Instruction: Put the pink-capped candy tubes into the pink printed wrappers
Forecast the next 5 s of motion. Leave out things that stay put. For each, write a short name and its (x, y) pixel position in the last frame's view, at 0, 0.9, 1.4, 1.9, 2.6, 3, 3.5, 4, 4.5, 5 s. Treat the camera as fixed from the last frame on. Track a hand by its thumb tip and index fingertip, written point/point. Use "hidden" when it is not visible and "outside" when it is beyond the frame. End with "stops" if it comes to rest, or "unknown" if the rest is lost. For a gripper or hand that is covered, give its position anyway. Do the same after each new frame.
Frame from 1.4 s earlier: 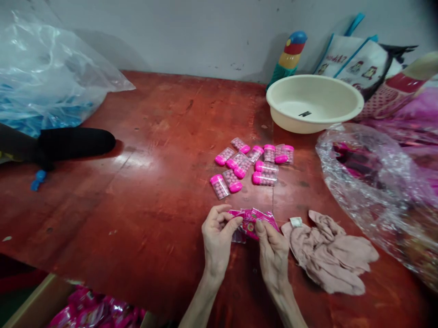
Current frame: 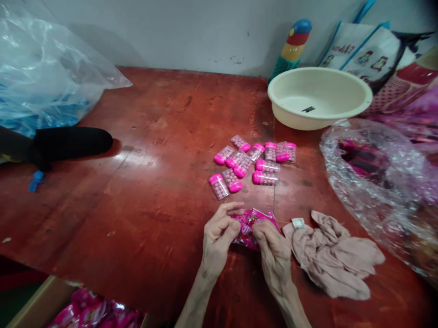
pink printed wrapper: (246, 228) (248, 226) (248, 228) (248, 225) (234, 226) (225, 229) (189, 216) (187, 218) (186, 218) (190, 218)
pink-capped candy tube: (232, 181) (232, 181) (232, 181) (232, 181) (232, 181) (232, 181) (232, 181) (234, 189) (236, 197) (225, 218)
left hand: (237, 221)/(246, 236) (253, 232)/(257, 235) (244, 223)/(247, 228) (251, 227)/(255, 224) (227, 218)/(230, 223) (212, 213)/(218, 215) (178, 205)/(181, 208) (176, 207)/(180, 210) (174, 208)/(180, 208) (183, 216)/(188, 211)
right hand: (255, 230)/(249, 238) (258, 232)/(252, 236) (256, 231)/(252, 233) (259, 233)/(254, 234) (248, 240)/(249, 238) (265, 243)/(261, 243) (290, 228)/(289, 210) unknown

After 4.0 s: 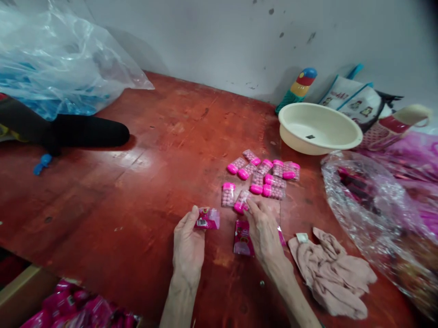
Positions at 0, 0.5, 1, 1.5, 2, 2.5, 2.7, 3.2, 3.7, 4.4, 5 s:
pink printed wrapper: (207, 219) (207, 219) (215, 218) (222, 220) (224, 219) (226, 219) (228, 220) (228, 218) (216, 213) (220, 213) (229, 204)
pink-capped candy tube: (245, 198) (246, 206) (241, 224) (243, 232) (244, 235) (244, 239) (243, 241) (241, 245) (232, 236) (234, 238) (238, 228)
left hand: (198, 207)/(200, 210) (197, 207)/(201, 209) (210, 216)/(213, 211) (223, 221)/(229, 215) (228, 222)/(224, 208) (240, 231)/(237, 227) (242, 233)/(239, 230) (239, 231)/(236, 227) (227, 220)/(232, 222) (239, 225)/(248, 231) (237, 221)/(249, 221)

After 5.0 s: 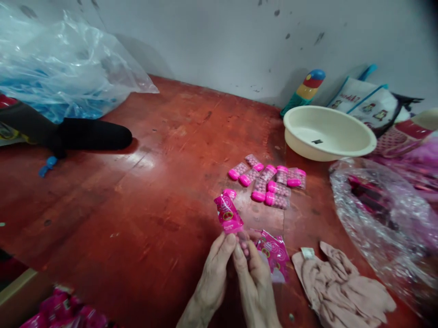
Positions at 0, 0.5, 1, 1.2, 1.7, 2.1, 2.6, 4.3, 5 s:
pink printed wrapper: (228, 214) (241, 221) (245, 221) (246, 223) (224, 212) (220, 218) (239, 230) (224, 233) (218, 237)
pink-capped candy tube: (237, 240) (240, 248) (241, 247) (241, 249) (229, 232) (233, 246) (246, 258) (230, 259) (230, 262)
left hand: (235, 234)/(249, 234) (240, 243)/(250, 233) (246, 244)/(254, 242) (247, 246)/(255, 243) (222, 233)/(224, 224) (223, 229)/(229, 224) (243, 243)/(254, 243) unknown
right hand: (243, 250)/(232, 246) (248, 231)/(238, 242) (249, 230)/(238, 234) (247, 233)/(239, 237) (235, 244)/(237, 230) (234, 259)/(235, 241) (243, 278)/(248, 251) (236, 258)/(225, 250) (236, 262)/(228, 237)

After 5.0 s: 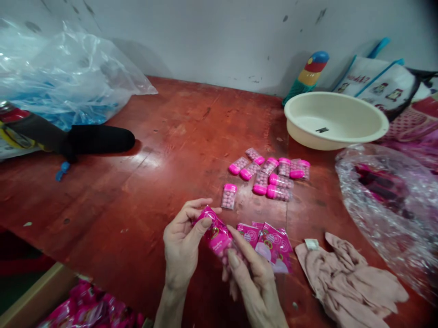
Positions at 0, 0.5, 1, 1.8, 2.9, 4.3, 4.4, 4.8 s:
pink printed wrapper: (215, 231) (215, 230) (215, 228) (228, 215) (238, 213) (269, 226) (267, 225) (268, 220)
pink-capped candy tube: (227, 253) (229, 249) (231, 244) (242, 237) (243, 237) (250, 239) (250, 239) (250, 234)
left hand: (207, 216)/(205, 222) (204, 210)/(208, 218) (203, 211)/(205, 220) (239, 226)/(243, 221) (241, 224)/(253, 222) (254, 245)/(248, 222) (254, 243)/(248, 222) (250, 237)/(251, 224)
right hand: (233, 253)/(227, 231) (235, 246)/(227, 228) (235, 245)/(229, 229) (239, 244)/(232, 234) (243, 242)/(243, 231) (250, 225)/(251, 234) (248, 227)/(249, 239) (255, 225)/(253, 230)

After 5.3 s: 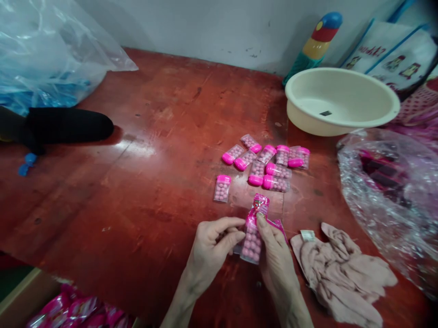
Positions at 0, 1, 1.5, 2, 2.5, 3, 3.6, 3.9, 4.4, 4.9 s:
pink printed wrapper: (257, 213) (241, 208) (254, 200) (237, 208) (241, 215) (217, 209) (220, 211) stops
pink-capped candy tube: (252, 243) (240, 232) (252, 226) (240, 233) (237, 235) (227, 230) (228, 234) (229, 236) (228, 233) (229, 229)
left hand: (242, 233)/(247, 227) (228, 221)/(233, 224) (232, 226)/(240, 223) (237, 219)/(246, 219) (246, 223)/(253, 218) (225, 209)/(235, 210) (229, 220)/(240, 214) (233, 225)/(247, 223) (230, 220)/(242, 217) unknown
right hand: (256, 216)/(246, 229) (240, 230)/(232, 246) (254, 224)/(244, 230) (234, 234)/(231, 245) (229, 248)/(227, 238) (235, 238)/(225, 247) (237, 237)/(225, 236) (236, 237)/(224, 237) (234, 244)/(219, 245) (238, 241)/(235, 231)

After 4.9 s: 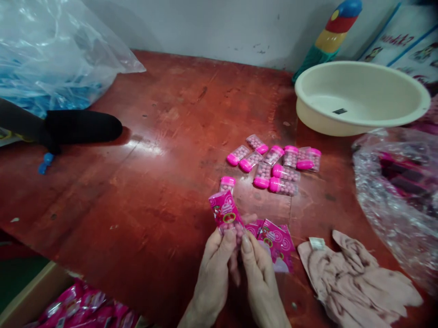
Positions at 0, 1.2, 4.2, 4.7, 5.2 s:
pink printed wrapper: (226, 212) (235, 215) (192, 303) (206, 302) (202, 290)
pink-capped candy tube: (233, 233) (237, 232) (194, 327) (208, 321) (204, 298)
right hand: (241, 246)/(239, 235) (243, 245)/(230, 267) unknown

